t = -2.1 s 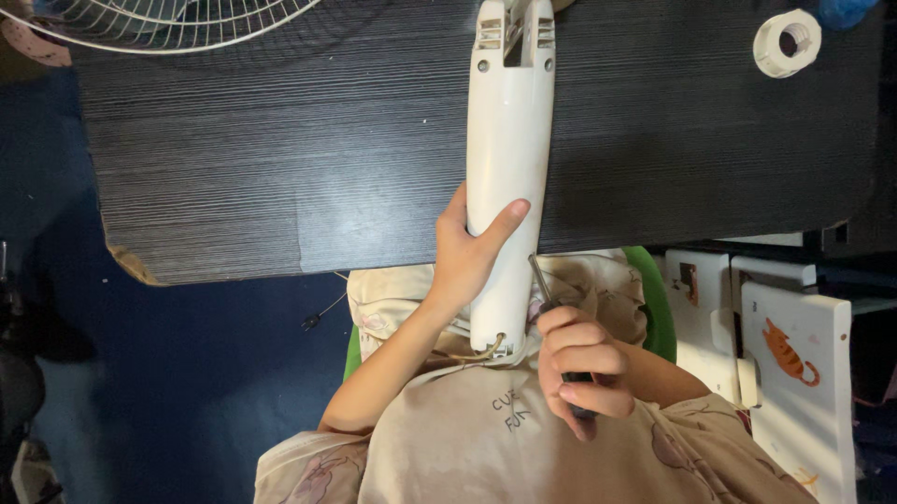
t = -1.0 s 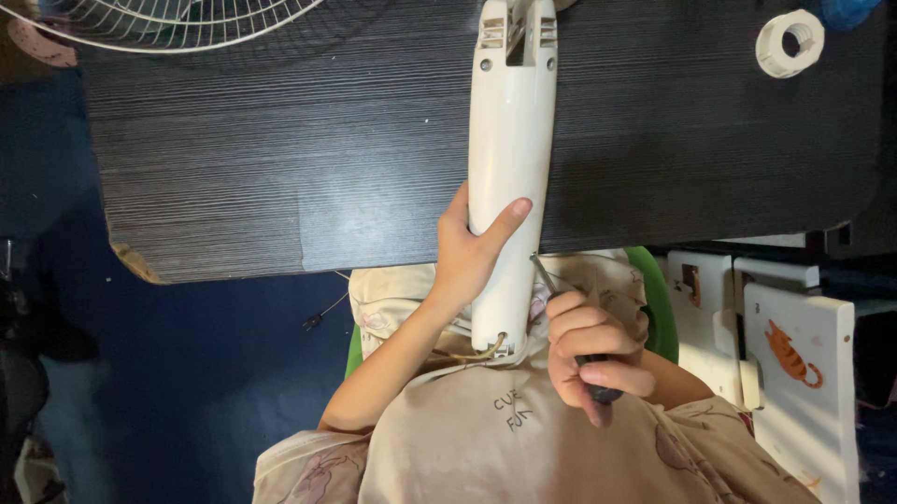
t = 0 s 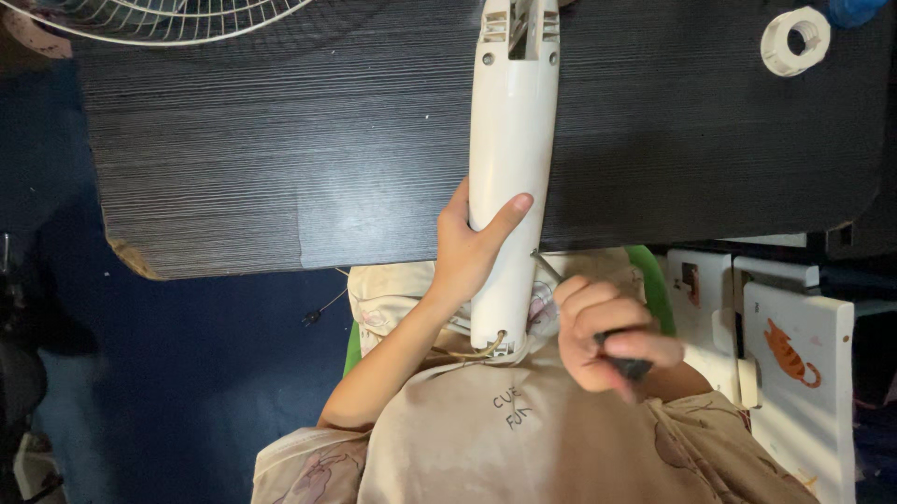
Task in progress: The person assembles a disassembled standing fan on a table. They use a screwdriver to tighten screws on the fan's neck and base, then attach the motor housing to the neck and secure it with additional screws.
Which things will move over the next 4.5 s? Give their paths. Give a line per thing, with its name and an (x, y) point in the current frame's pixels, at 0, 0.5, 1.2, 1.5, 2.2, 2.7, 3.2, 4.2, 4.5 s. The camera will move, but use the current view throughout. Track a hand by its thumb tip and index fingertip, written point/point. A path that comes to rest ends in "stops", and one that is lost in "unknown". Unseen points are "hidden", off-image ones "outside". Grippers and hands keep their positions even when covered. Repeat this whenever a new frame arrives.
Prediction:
white fan neck column: (510, 171) (509, 172) (497, 170) (500, 169) (473, 154) (482, 155) (488, 151) (495, 144) (496, 144)
black-handled screwdriver: (598, 328) (587, 322) (585, 346) (595, 335) (551, 318) (536, 323) (526, 313) (501, 313) (535, 300)
small metal screw: (535, 252) (535, 252) (527, 250) (531, 249) (518, 228) (530, 226) stops
left hand: (525, 197)/(513, 178) (523, 198)/(510, 174) (504, 181)/(499, 166) (516, 186)/(501, 162) (476, 165)/(476, 150) (482, 201)/(473, 149) (491, 197)/(485, 158) (501, 195)/(492, 155) (502, 191)/(492, 152)
right hand: (636, 397)/(621, 338) (609, 385)/(602, 326) (566, 397)/(625, 369) (588, 375)/(655, 352) (545, 380)/(590, 339) (521, 389)/(536, 354) (494, 383)/(522, 343) (468, 369)/(486, 333) (504, 346)/(526, 307)

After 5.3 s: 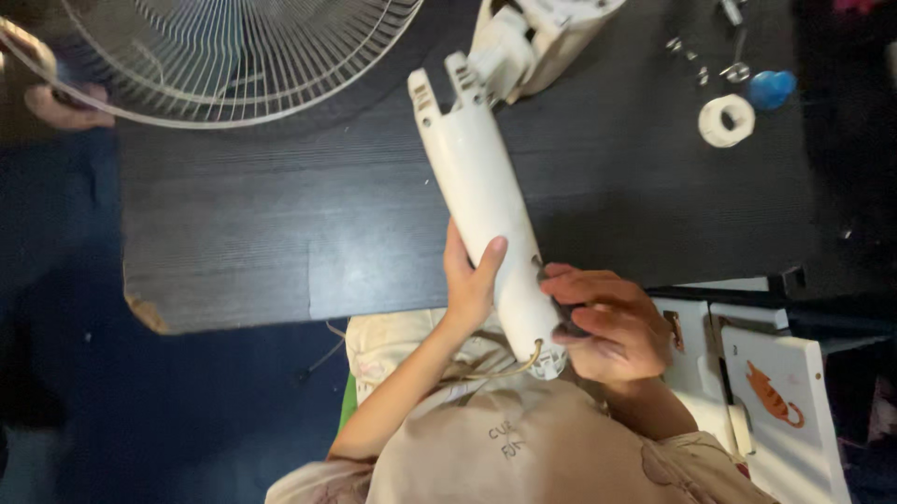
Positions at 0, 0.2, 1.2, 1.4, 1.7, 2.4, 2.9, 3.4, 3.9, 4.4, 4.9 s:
white fan neck column: (491, 220) (484, 227) stops
black-handled screwdriver: (565, 308) (570, 300) (570, 303) (575, 302) (568, 302) (588, 293) (572, 295) (576, 293) stops
left hand: (499, 239)/(481, 205) (495, 244)/(473, 214) (489, 246)/(463, 212) stops
right hand: (552, 334)/(578, 310) (546, 338)/(598, 305) (572, 340)/(600, 309) (576, 321)/(609, 298) (539, 318)/(572, 314) (576, 304)/(622, 292) (587, 301)/(582, 294) (547, 314)/(591, 299) (588, 302)/(588, 293) (574, 304)/(604, 280) (559, 312)/(606, 289)

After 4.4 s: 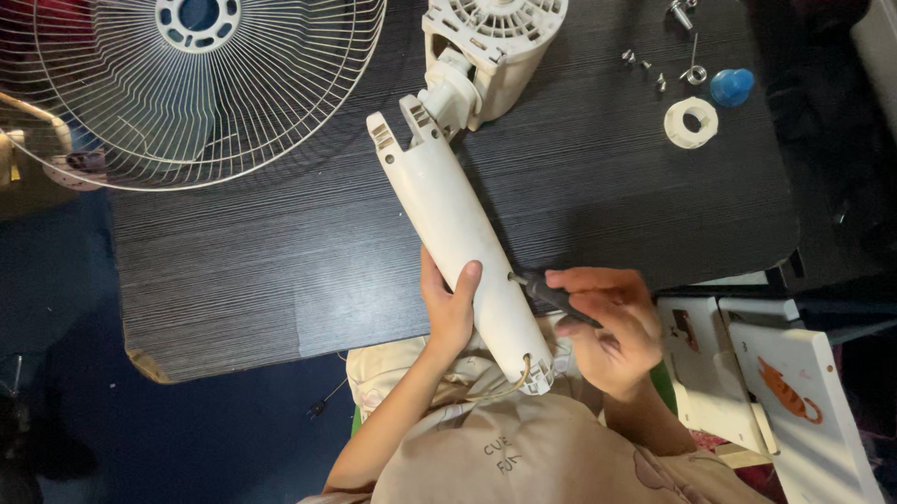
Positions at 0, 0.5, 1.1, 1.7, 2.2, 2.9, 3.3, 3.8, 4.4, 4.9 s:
white fan neck column: (462, 246) (461, 245) (471, 245) (477, 241) (479, 238) stops
black-handled screwdriver: (558, 300) (559, 305) (760, 181) (688, 76) (653, 145) (581, 290) (572, 294) (566, 298) (621, 334) (558, 321)
small metal screw: (662, 78) (662, 78) (662, 78) (659, 82) (602, 137) (489, 292) (486, 292) (487, 293) (496, 291) (496, 293)
right hand: (555, 316)/(577, 291) (542, 325)/(582, 300) (791, 149)/(845, 118) (664, 91)/(687, 92) (616, 140)/(622, 140) (536, 305)/(502, 284) (535, 305)/(493, 281) (502, 312)/(507, 301) (645, 399)/(624, 370) (645, 361)/(605, 357)

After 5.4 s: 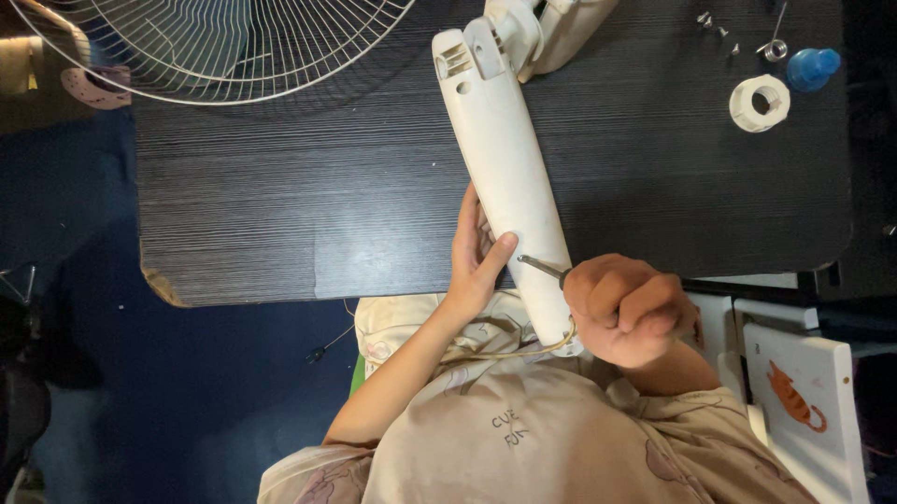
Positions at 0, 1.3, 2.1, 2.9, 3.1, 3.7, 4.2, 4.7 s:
right hand: (671, 325)/(628, 323) (645, 332)/(605, 319) (580, 324)/(585, 302) (577, 324)/(589, 303) (576, 321)/(584, 304) (574, 320)/(598, 292) (575, 334)/(622, 293) (588, 308)/(592, 284)

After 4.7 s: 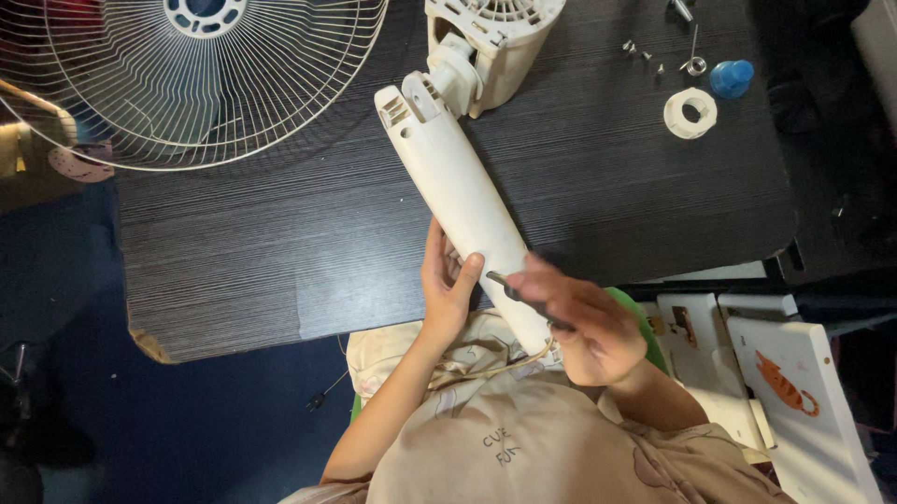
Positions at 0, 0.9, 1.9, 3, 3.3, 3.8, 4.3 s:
right hand: (550, 322)/(549, 299) (536, 317)/(552, 294) (540, 319)/(544, 297) (554, 308)/(559, 282) (547, 317)/(573, 280) (548, 315)/(551, 287) (547, 303)/(558, 284)

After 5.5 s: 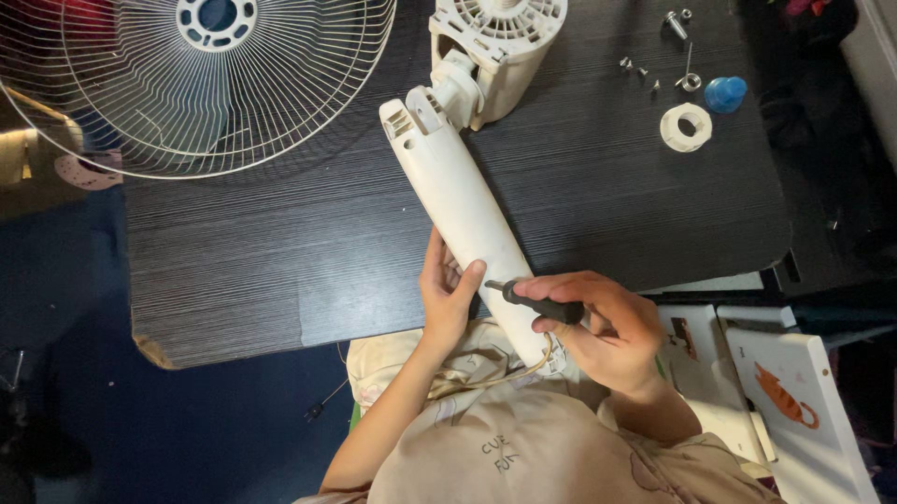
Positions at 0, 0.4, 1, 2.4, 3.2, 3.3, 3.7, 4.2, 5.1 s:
white fan neck column: (474, 232) (473, 231) (475, 228) (316, 245) (338, 248) (338, 249) (308, 222) (258, 227) (250, 243)
black-handled screwdriver: (538, 300) (540, 297) (547, 291) (683, 287) (561, 111) (571, 100) hidden hidden hidden
white fan motor housing: (496, 48) (496, 48) (496, 48) (496, 48) (496, 48) (496, 48) (496, 48) (526, 55) (547, 128)
left hand: (480, 262)/(445, 215) (479, 261)/(443, 215) (481, 260)/(443, 214) (350, 263)/(325, 193) (367, 251)/(361, 205) (366, 250)/(363, 204) (353, 247)/(340, 181) (304, 243)/(283, 185) (428, 44)/(430, 92)
right hand: (536, 322)/(554, 290) (532, 310)/(555, 285) (536, 304)/(581, 281) (696, 265)/(682, 257) (549, 118)/(564, 103) (558, 104)/(575, 80) (552, 30)/outside (530, 35)/(551, 3) (544, 154)/(595, 60)

